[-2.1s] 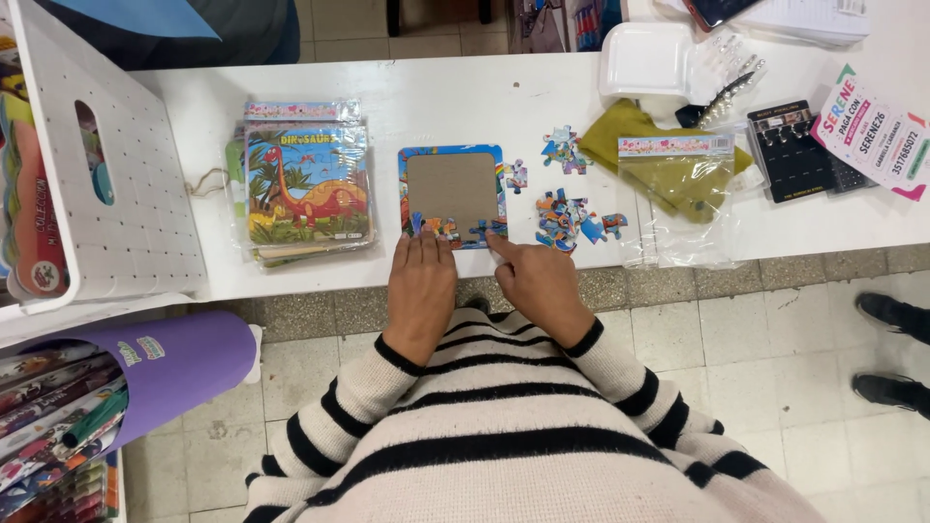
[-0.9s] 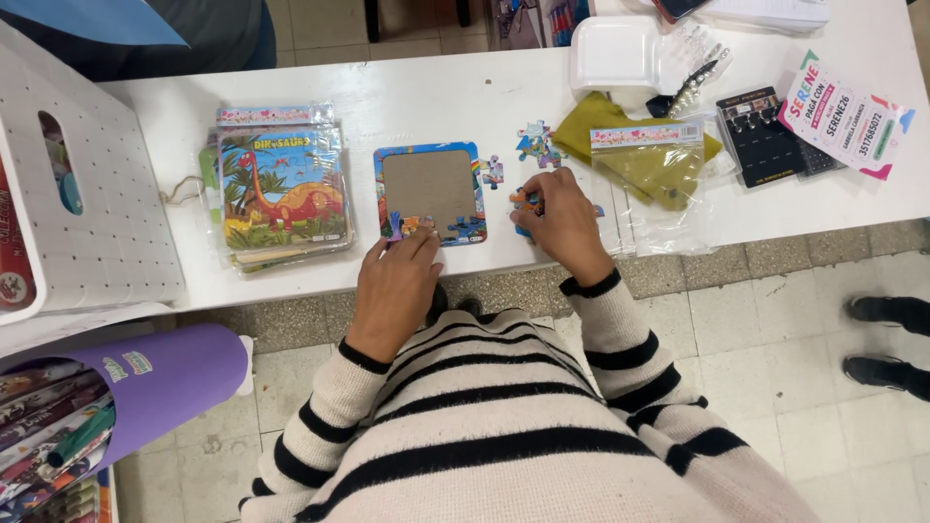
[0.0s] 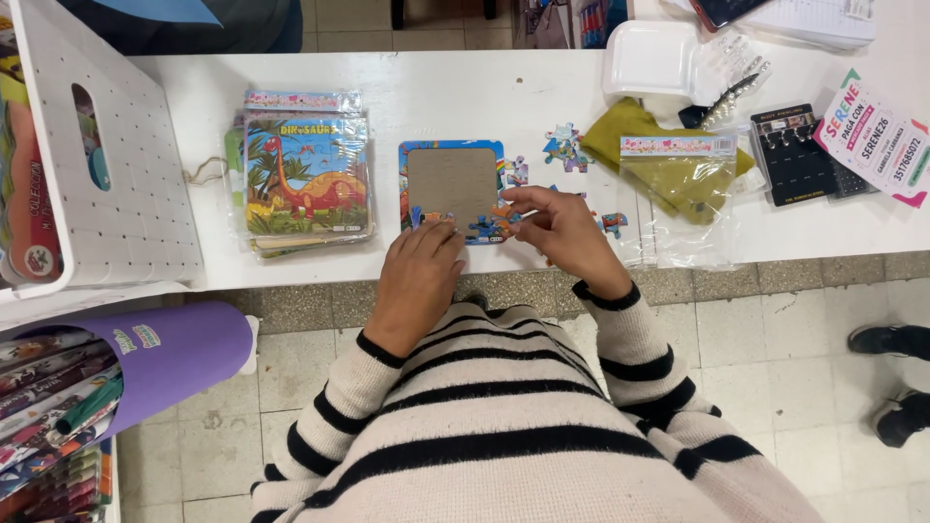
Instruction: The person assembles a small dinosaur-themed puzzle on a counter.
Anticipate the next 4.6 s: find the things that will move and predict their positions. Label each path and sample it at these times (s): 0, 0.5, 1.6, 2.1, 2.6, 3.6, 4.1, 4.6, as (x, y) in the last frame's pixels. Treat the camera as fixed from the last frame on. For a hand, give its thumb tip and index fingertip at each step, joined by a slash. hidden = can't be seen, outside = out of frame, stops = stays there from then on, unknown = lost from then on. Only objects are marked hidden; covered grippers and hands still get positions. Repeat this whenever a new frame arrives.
orange and blue puzzle piece: (504, 218) (480, 239) (477, 234) (532, 236) stops
left hand: (458, 267)/(460, 238) (475, 261)/(469, 231) (468, 245)/(466, 221) (471, 256)/(476, 237) (500, 283)/(515, 261) (492, 274)/(508, 254) (474, 269)/(489, 250) (441, 260)/(450, 246)
right hand: (516, 229)/(502, 195) (488, 247)/(479, 234) (479, 247)/(472, 234) (536, 245)/(534, 224) (598, 234)/(599, 209) (546, 267)/(562, 254) (548, 272)/(563, 264) (546, 259)/(538, 236)

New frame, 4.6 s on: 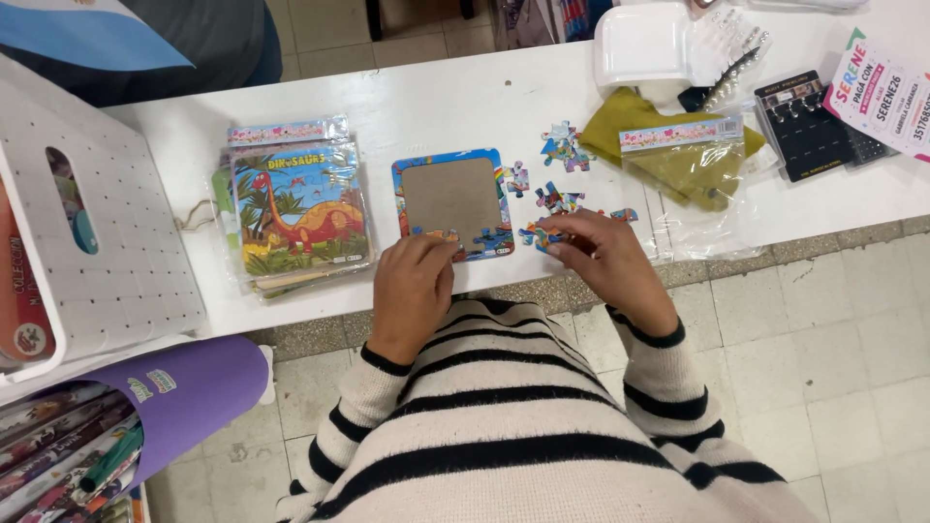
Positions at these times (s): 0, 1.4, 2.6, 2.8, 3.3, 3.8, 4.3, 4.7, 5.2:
purple multicolored puzzle piece: (549, 196) (549, 196) (490, 218) (493, 222) (569, 172) stops
left hand: (445, 261)/(453, 246) (449, 264)/(450, 259) (464, 273)/(468, 253) (471, 277)/(481, 254) (473, 280)/(479, 260) (461, 279)/(466, 259) (461, 282)/(465, 261) (482, 283)/(491, 259) (496, 294)/(508, 259)
right hand: (552, 250)/(542, 228) (578, 212)/(576, 205) (501, 227)/(491, 201) (502, 223)/(497, 211) (571, 201)/(575, 184) (544, 201)/(560, 176) (581, 202)/(588, 180) (581, 250)/(591, 223) (586, 254)/(590, 225)

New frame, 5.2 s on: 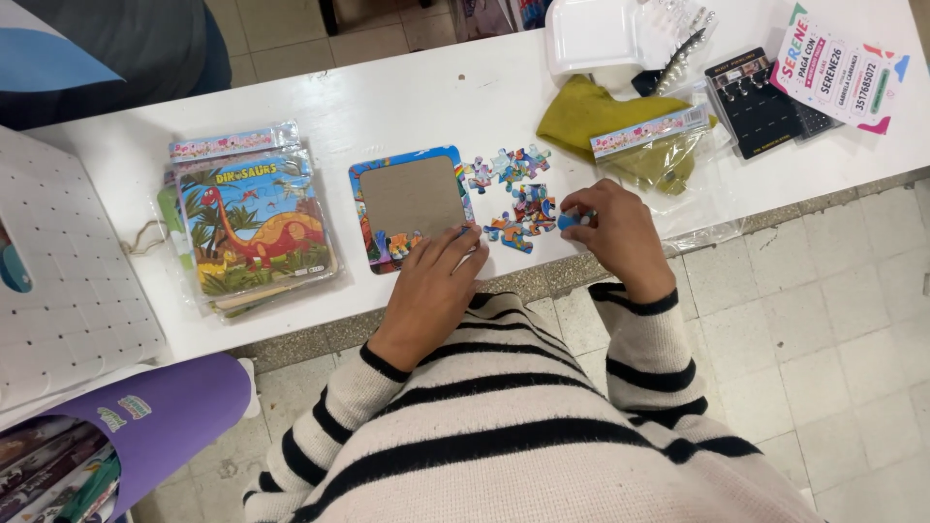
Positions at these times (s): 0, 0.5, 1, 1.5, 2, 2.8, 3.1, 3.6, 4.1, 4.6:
bright blue puzzle piece: (568, 221) (569, 228) (453, 217) (363, 168) (363, 152) (362, 148) (363, 151) (396, 119) (460, 115) (454, 139)
left hand: (474, 284)/(483, 248) (472, 305)/(477, 256) (412, 255)/(390, 215) (420, 240)/(396, 211) (421, 234)/(399, 210) (421, 238)/(401, 213) (426, 240)/(401, 212) (425, 242)/(401, 212) (414, 252)/(420, 223) (419, 248)/(421, 223)
right hand: (562, 238)/(564, 208) (573, 243)/(571, 215) (475, 212)/(469, 199) (398, 179)/(393, 163) (405, 178)/(402, 162) (412, 170)/(401, 155) (396, 186)/(399, 157) (431, 148)/(426, 133) (490, 133)/(485, 120) (484, 151)/(477, 147)

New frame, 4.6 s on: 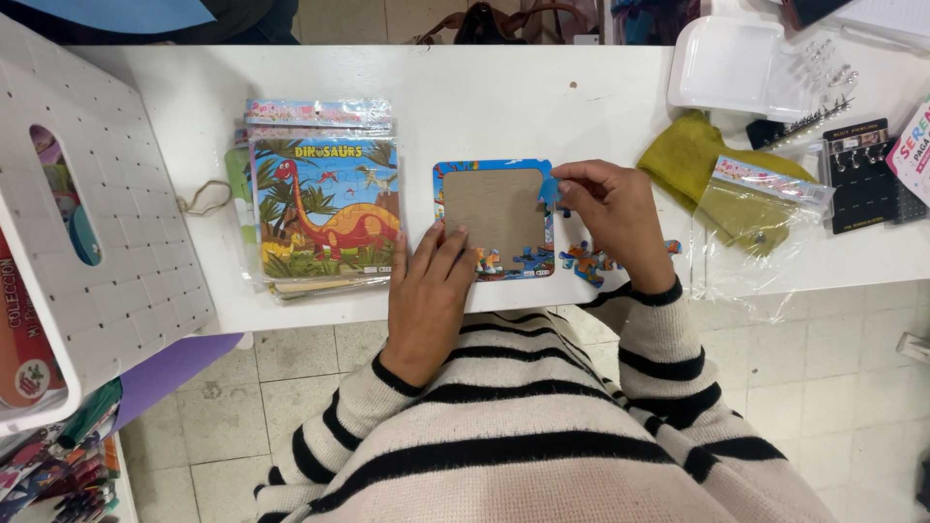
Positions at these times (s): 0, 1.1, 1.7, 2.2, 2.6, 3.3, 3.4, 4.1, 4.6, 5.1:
bright blue puzzle piece: (549, 190) (544, 196) (540, 202) (521, 229) (510, 239) (508, 195) (509, 196) (541, 199) hidden hidden
left hand: (467, 278)/(474, 250) (475, 286)/(485, 261) (479, 282)/(495, 259) (514, 253)/(508, 227) (497, 237)/(495, 229) (496, 256)/(495, 221) (494, 255)/(495, 220) (485, 250)/(493, 222) (492, 255)/(494, 218) (493, 258)/(491, 222)
right hand: (563, 185)/(554, 175) (562, 194)/(555, 172) (559, 197)/(550, 183) (538, 238)/(530, 210) (522, 242)/(515, 222) (511, 212)/(519, 183) (502, 210)/(520, 188) (551, 201)/(548, 187) (569, 197)/(590, 170) (578, 186)/(594, 181)

